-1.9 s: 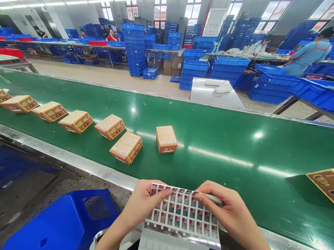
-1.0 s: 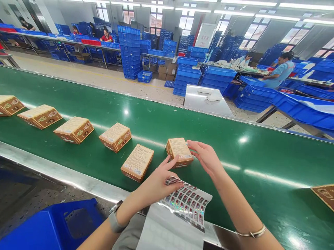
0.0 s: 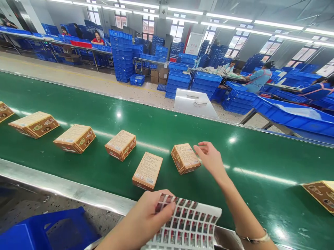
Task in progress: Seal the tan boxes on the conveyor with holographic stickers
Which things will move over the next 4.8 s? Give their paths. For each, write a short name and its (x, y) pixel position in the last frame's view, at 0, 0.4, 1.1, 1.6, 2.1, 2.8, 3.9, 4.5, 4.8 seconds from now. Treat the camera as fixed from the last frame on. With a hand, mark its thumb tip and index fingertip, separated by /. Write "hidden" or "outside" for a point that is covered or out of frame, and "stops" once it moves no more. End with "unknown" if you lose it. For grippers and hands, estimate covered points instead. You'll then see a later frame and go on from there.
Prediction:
sheet of holographic stickers: (183, 224) (165, 217) (175, 226) (183, 232) (182, 219) (163, 208) (186, 223) (170, 212) (168, 205)
left hand: (177, 201)/(172, 215) (158, 197)/(155, 213) (166, 211)/(173, 217) (176, 216)/(181, 225) (177, 200)/(170, 214) (159, 188)/(151, 203) (187, 202)/(182, 214) (167, 188)/(161, 202) (164, 186)/(161, 199)
right hand: (195, 146)/(198, 146) (180, 196)/(175, 197) (185, 158)/(183, 158) (190, 161)/(189, 163) (203, 162)/(204, 160) (185, 163)/(189, 155) (192, 156)/(194, 158) (177, 188)/(173, 188) (185, 165)/(184, 169)

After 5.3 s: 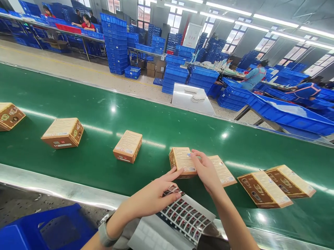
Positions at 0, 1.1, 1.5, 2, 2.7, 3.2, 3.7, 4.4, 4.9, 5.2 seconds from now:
sheet of holographic stickers: (183, 217) (169, 210) (159, 200) (168, 205) (175, 210) (162, 212) (147, 205) (162, 218) (149, 208) (136, 211)
left hand: (184, 196)/(181, 207) (165, 188)/(161, 200) (152, 177)/(150, 188) (164, 182)/(168, 186) (167, 186)/(162, 200) (163, 195)/(158, 200) (141, 191)/(139, 195) (155, 201)/(151, 205) (145, 189)/(142, 201) (133, 187)/(132, 201)
right hand: (191, 153)/(190, 157) (176, 185)/(172, 183) (177, 154)/(176, 154) (175, 145)/(175, 148) (192, 146)/(193, 144) (162, 182)/(158, 185) (154, 147)/(154, 151) (163, 146)/(169, 145) (147, 180)/(144, 178) (132, 185)/(129, 189)

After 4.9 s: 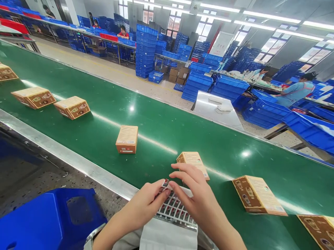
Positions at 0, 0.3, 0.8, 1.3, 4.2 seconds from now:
sheet of holographic stickers: (175, 208) (163, 207) (143, 191) (150, 197) (153, 249)
left hand: (171, 188)/(166, 199) (160, 184)/(157, 197) (135, 173)/(136, 179) (146, 179)/(146, 186) (173, 228)/(164, 219)
right hand: (175, 180)/(172, 177) (163, 182)/(160, 185) (151, 136)/(151, 140) (159, 141)/(159, 144) (179, 223)/(172, 224)

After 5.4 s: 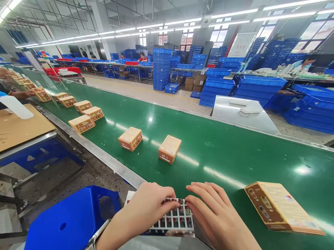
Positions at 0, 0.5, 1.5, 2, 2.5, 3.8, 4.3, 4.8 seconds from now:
sheet of holographic stickers: (170, 217) (160, 200) (184, 197) (156, 185) (172, 215) (186, 208) (198, 216) (172, 204)
left hand: (177, 203)/(172, 208) (171, 181)/(168, 187) (196, 192)/(193, 192) (193, 200)/(192, 194) (181, 201)/(180, 200) (191, 200)/(185, 201) (200, 210)/(197, 208) (170, 194)/(168, 197)
right hand: (195, 202)/(187, 199) (194, 174)/(191, 173) (200, 149)/(200, 152) (204, 161)/(205, 157) (192, 198)/(186, 191) (200, 160)/(200, 164) (222, 160)/(227, 157) (184, 190)/(178, 184)

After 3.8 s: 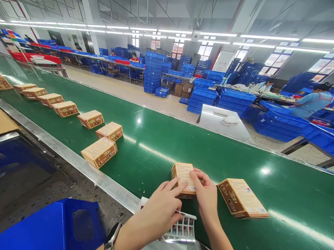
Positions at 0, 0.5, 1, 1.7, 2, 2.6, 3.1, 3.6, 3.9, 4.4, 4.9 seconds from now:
sheet of holographic stickers: (177, 226) (190, 235) (164, 225) (136, 220) (174, 232) (148, 241) outside outside outside outside (195, 229)
tan box: (99, 152) (99, 152) (99, 152) (99, 152) (153, 185) (186, 187) (214, 205) (231, 204) (240, 208) (296, 239) (296, 239)
left hand: (182, 216)/(177, 218) (193, 228)/(189, 225) (163, 212)/(160, 215) (136, 210)/(134, 210) (167, 230)/(166, 228) (152, 248)/(154, 240) outside outside outside (216, 244)/(211, 243) (194, 211)/(191, 218)
right hand: (192, 171)/(191, 174) (212, 172)/(216, 168) (178, 208)/(171, 200) (174, 170)/(174, 169) (176, 167)/(175, 170) (194, 194)/(185, 162) (231, 203)/(228, 192) (235, 196)/(227, 191) (240, 200)/(236, 203) (233, 231)/(226, 213) (217, 218)/(212, 222)

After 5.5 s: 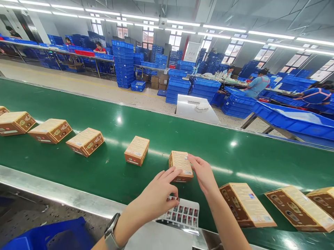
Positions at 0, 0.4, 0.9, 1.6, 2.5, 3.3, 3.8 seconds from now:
sheet of holographic stickers: (178, 214) (186, 220) (177, 215) (171, 201) (184, 198) (161, 195) (166, 206)
left hand: (176, 203)/(177, 207) (185, 206)/(185, 209) (179, 198)/(178, 198) (166, 190)/(165, 193) (179, 189)/(180, 190) (155, 186)/(154, 190) (156, 200)/(156, 200)
right hand: (187, 156)/(185, 157) (193, 157)/(197, 156) (190, 195)/(183, 191) (183, 150)/(181, 148) (192, 156)/(188, 154) (176, 176)/(175, 177) (164, 149)/(164, 150)

